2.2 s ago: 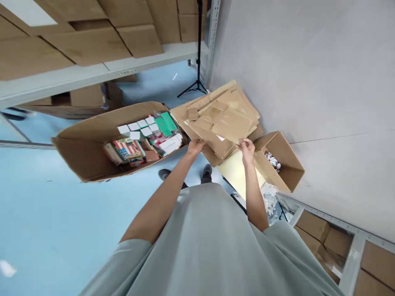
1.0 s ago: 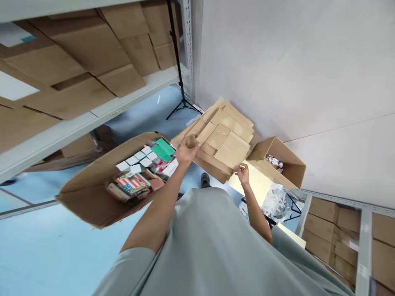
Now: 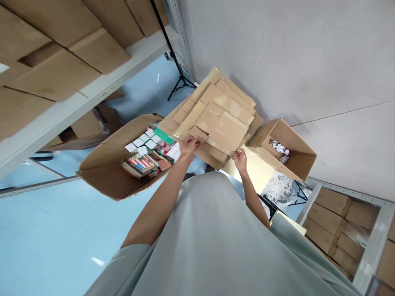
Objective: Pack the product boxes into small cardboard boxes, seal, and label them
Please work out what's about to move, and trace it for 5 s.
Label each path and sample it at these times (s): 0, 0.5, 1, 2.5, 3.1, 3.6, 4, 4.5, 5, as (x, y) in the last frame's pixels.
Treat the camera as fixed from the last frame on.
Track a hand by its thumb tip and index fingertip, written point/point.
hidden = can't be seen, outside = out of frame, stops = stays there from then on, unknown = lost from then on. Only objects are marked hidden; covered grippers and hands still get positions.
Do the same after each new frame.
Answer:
green and pink product box: (143, 150) (143, 150) (143, 150) (134, 152) (135, 153) (119, 178) (84, 213) (200, 264) (258, 292)
left hand: (198, 136)/(198, 138) (180, 154)/(181, 155) (111, 199)/(113, 197) (144, 164)/(145, 164) (142, 168)/(143, 168) (97, 179)/(112, 177) unknown
right hand: (232, 151)/(236, 149) (218, 146)/(220, 144) (107, 176)/(118, 172) (132, 154)/(133, 153) (135, 155)/(133, 153) (110, 177)/(125, 173) (81, 228)/(119, 212) outside outside

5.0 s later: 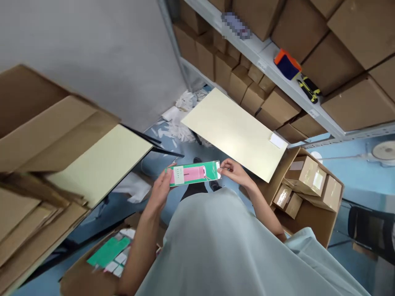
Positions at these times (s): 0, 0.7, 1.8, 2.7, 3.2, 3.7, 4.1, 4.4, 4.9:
green and pink product box: (194, 173) (220, 106) (226, 106) (232, 103) (229, 105) (232, 104) (230, 102) (228, 99) (226, 103)
left hand: (171, 168)/(177, 166) (208, 100)/(210, 110) (217, 104)/(217, 118) (215, 112)/(219, 119) (218, 115)/(220, 115) (221, 112)/(224, 110) (218, 111)/(223, 113) (215, 108)/(221, 114) (216, 109)/(220, 109)
right hand: (214, 171)/(222, 169) (233, 111)/(238, 119) (235, 113)/(242, 119) (246, 95)/(246, 99) (242, 97)/(242, 102) (244, 96)/(245, 103) (250, 94)/(245, 103) (242, 91)/(242, 97) (253, 100)/(248, 106)

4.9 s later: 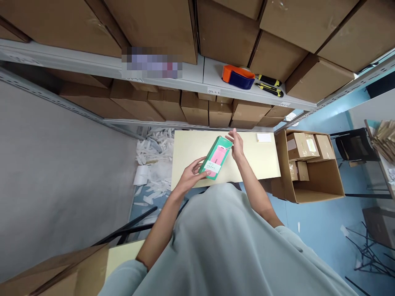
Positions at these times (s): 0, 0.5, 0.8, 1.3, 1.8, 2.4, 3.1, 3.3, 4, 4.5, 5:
green and pink product box: (216, 157) (222, 164) (224, 166) (220, 157) (217, 158) (215, 155) (205, 174) (205, 175) (208, 163) (183, 148) (188, 147)
left hand: (212, 171)/(207, 158) (217, 177)/(213, 163) (218, 179)/(215, 165) (210, 169)/(214, 163) (213, 170)/(210, 161) (205, 169)/(203, 161) (199, 152)/(202, 158) (202, 153)/(205, 159) (199, 158)/(196, 160) (184, 160)/(183, 163) (176, 178)/(176, 177)
right hand: (232, 129)/(229, 133) (252, 130)/(247, 130) (254, 130)/(250, 129) unknown

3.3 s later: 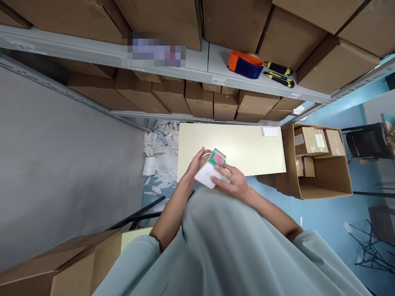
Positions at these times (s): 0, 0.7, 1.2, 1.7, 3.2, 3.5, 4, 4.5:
green and pink product box: (210, 169) (212, 157) (188, 141) (192, 139) stops
small flattened cardboard box: hidden hidden hidden hidden outside outside outside (170, 265)
left hand: (206, 147)/(209, 153) (204, 151)/(201, 154) (189, 153)/(188, 156) (181, 170)/(181, 170) outside outside outside outside
right hand: (212, 183)/(208, 179) (222, 151)/(220, 160) (186, 131)/(191, 124) (195, 148)/(194, 143) outside outside outside (215, 289)/(215, 257)

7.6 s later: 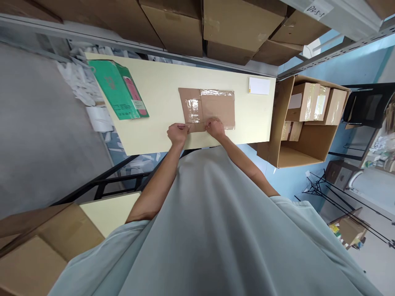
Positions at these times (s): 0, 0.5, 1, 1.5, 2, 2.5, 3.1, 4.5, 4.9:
orange and blue tape dispenser: outside outside outside outside outside (183, 103) (207, 134) (208, 150) (228, 144)
right hand: (206, 127)/(205, 127) (206, 127)/(206, 127) (206, 127)/(206, 128) (214, 83)/(214, 81) outside (181, 126)/(188, 114) (205, 149)/(211, 142) (210, 158)/(213, 151) (228, 148)/(235, 148)

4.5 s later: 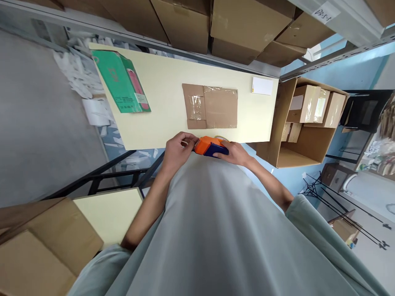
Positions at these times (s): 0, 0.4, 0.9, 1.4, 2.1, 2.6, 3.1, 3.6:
orange and blue tape dispenser: (211, 147) (231, 142) (230, 127) (228, 128) (231, 133) (232, 130) stops
left hand: (195, 139)/(195, 141) (186, 133)/(186, 134) (193, 124)/(192, 126) (188, 120)/(187, 121) (190, 119)/(189, 120) (191, 119)/(189, 121) (191, 119)/(190, 120) (193, 117)/(179, 108)
right hand: (212, 155)/(215, 148) (231, 146)/(237, 146) (230, 131)/(237, 132) (226, 132)/(233, 135) (230, 135)/(237, 139) (229, 133)/(237, 136) (229, 131)/(236, 133) (229, 130)/(236, 130)

